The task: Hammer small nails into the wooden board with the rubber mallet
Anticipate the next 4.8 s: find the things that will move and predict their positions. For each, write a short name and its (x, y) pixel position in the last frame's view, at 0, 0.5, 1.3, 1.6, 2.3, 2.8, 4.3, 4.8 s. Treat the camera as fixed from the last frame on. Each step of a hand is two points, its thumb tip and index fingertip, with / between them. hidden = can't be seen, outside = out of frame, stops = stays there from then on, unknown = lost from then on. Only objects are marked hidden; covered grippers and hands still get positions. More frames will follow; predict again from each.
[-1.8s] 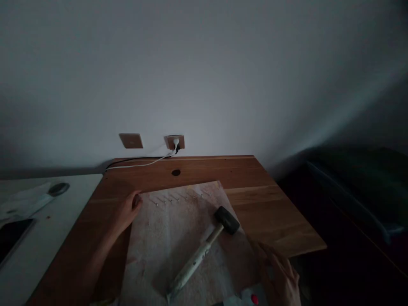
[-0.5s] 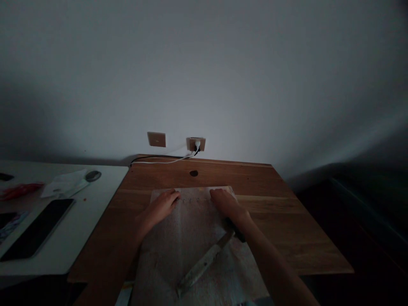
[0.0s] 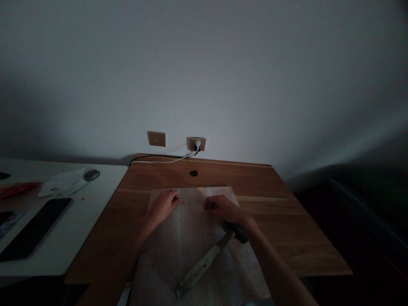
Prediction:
black rubber mallet with wooden handle: (215, 251) (215, 251) (215, 251) (215, 251) (215, 251) (215, 251) (159, 243) (196, 247)
pale square wooden board: (196, 243) (196, 243) (196, 243) (196, 243) (196, 243) (196, 243) (150, 238) (180, 240)
right hand: (210, 211)/(204, 210) (199, 204)/(201, 198) (195, 202)/(195, 199) (196, 206)/(195, 205) (201, 208)/(194, 209) (254, 238)/(252, 229) (207, 259)/(204, 244) (243, 251)/(240, 244)

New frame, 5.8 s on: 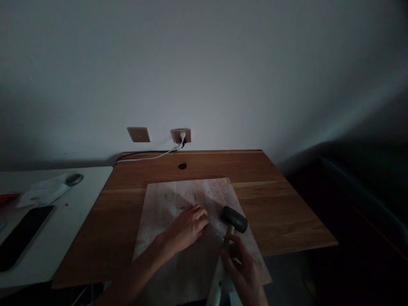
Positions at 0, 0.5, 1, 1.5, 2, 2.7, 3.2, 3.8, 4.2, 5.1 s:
black rubber mallet with wooden handle: (225, 251) (241, 241) (246, 239) (243, 240) (242, 241) (241, 239) (245, 235) (239, 215) (236, 216) (234, 217)
small metal nail: hidden hidden hidden (214, 196) (218, 189) (216, 189) (217, 189) (219, 189) hidden hidden
left hand: (202, 227)/(206, 228) (203, 231)/(202, 236) (199, 230)/(203, 235) (209, 202)/(215, 201) (216, 190)/(219, 190) (216, 190)/(219, 190) (214, 191)/(220, 190) (216, 192)/(221, 185) stops
right hand: (223, 249)/(224, 241) (244, 256)/(240, 241) (244, 248)/(244, 231) (244, 250)/(242, 234) (245, 252)/(239, 239) (243, 251)/(239, 239) (246, 241)/(242, 234) (236, 218)/(235, 211) (232, 218)/(232, 212) (232, 218)/(232, 212)

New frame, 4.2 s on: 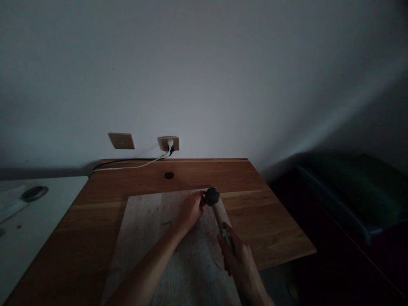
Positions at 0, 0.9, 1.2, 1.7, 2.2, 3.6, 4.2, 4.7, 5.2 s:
black rubber mallet with wooden handle: (224, 230) (222, 231) (222, 231) (222, 231) (221, 231) (228, 240) (213, 229) (215, 233) (215, 245)
left hand: (204, 205)/(208, 196) (204, 205)/(209, 196) (203, 205)/(208, 196) (201, 206)/(208, 195) (186, 219)/(193, 217) (196, 204)/(199, 204) (194, 205)/(198, 201) (181, 212)/(189, 207) (162, 230)/(168, 229)
right hand: (220, 234)/(220, 225) (219, 234)/(221, 225) (219, 233)/(220, 225) (219, 234)/(220, 225) (218, 234)/(218, 224) (226, 244)/(225, 235) (208, 234)/(211, 222) (211, 239)/(214, 227) (215, 254)/(216, 244)

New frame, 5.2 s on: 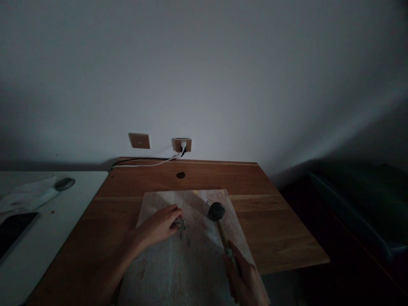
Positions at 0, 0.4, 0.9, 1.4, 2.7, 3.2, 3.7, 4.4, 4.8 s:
black rubber mallet with wooden handle: (226, 243) (226, 245) (227, 246) (227, 246) (215, 228) (217, 232) (223, 247) stops
small metal nail: hidden (194, 199) (202, 197) (203, 199) (200, 199) (203, 201) stops
small metal nail: (188, 242) (188, 242) (188, 242) (188, 242) hidden hidden hidden (190, 197) (191, 199)
left hand: (175, 225)/(181, 224) (187, 207)/(195, 206) (196, 202)/(203, 199) (197, 204)/(203, 203) (197, 205)/(200, 200) (195, 205)/(199, 198) (187, 244)/(190, 242) (187, 202)/(192, 201) (187, 204)/(191, 203)
right hand: (226, 250)/(225, 243) (227, 253)/(227, 245) (227, 254)/(227, 245) (228, 254)/(227, 245) (211, 231)/(213, 225) (216, 237)/(217, 228) (224, 254)/(224, 245) stops

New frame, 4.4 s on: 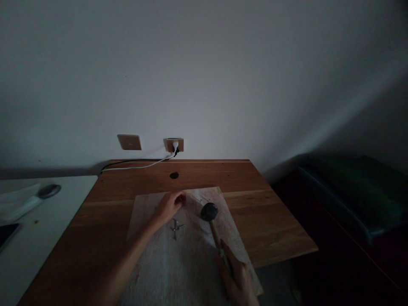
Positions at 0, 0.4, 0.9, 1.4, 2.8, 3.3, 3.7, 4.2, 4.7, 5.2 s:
black rubber mallet with wooden handle: (218, 245) (219, 244) (207, 232) (200, 228) (209, 241) (207, 240) (193, 230) (198, 234) (208, 242) (209, 242)
left hand: (181, 202)/(186, 201) (181, 204)/(185, 203) (183, 204)/(187, 199) (180, 205)/(187, 196) (175, 204)/(178, 204) (173, 207)/(178, 204) (173, 207)/(178, 197) (175, 211)/(178, 204) (175, 220)/(178, 221) (167, 207)/(171, 208)
right hand: (221, 254)/(219, 241) (219, 252)/(219, 242) (205, 238)/(206, 228) (196, 234)/(198, 224) (210, 248)/(210, 238) (207, 248)/(206, 237) (190, 236)/(192, 225) (195, 239)/(198, 229) (208, 251)/(208, 238) (208, 250)/(208, 238)

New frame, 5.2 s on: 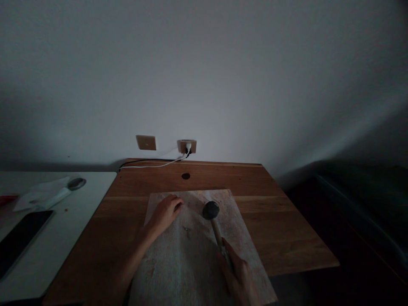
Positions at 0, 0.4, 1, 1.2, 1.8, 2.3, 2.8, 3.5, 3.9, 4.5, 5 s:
black rubber mallet with wooden handle: (221, 243) (219, 243) (197, 229) (197, 229) (213, 240) (217, 244) (217, 244) (212, 242) (195, 229) (189, 230) (203, 242)
small metal nail: hidden hidden hidden hidden hidden (179, 219) (177, 203) (178, 203) (175, 203) (173, 203) (175, 205)
left hand: (180, 205)/(183, 207) (180, 205)/(186, 201) (177, 208)/(185, 197) (176, 208)/(185, 195) (184, 226)/(188, 219) (177, 220)/(179, 222) (173, 205)/(177, 208) (175, 206)/(181, 203) (172, 207)/(177, 202) (171, 207)/(178, 196) (177, 244)/(186, 246)
right hand: (221, 251)/(219, 240) (220, 252)/(218, 241) (195, 234)/(195, 224) (195, 235)/(196, 225) (212, 249)/(212, 239) (219, 256)/(219, 244) (220, 256)/(217, 243) (213, 252)/(211, 240) (190, 234)/(192, 224) (187, 235)/(188, 224) (205, 252)/(203, 240)

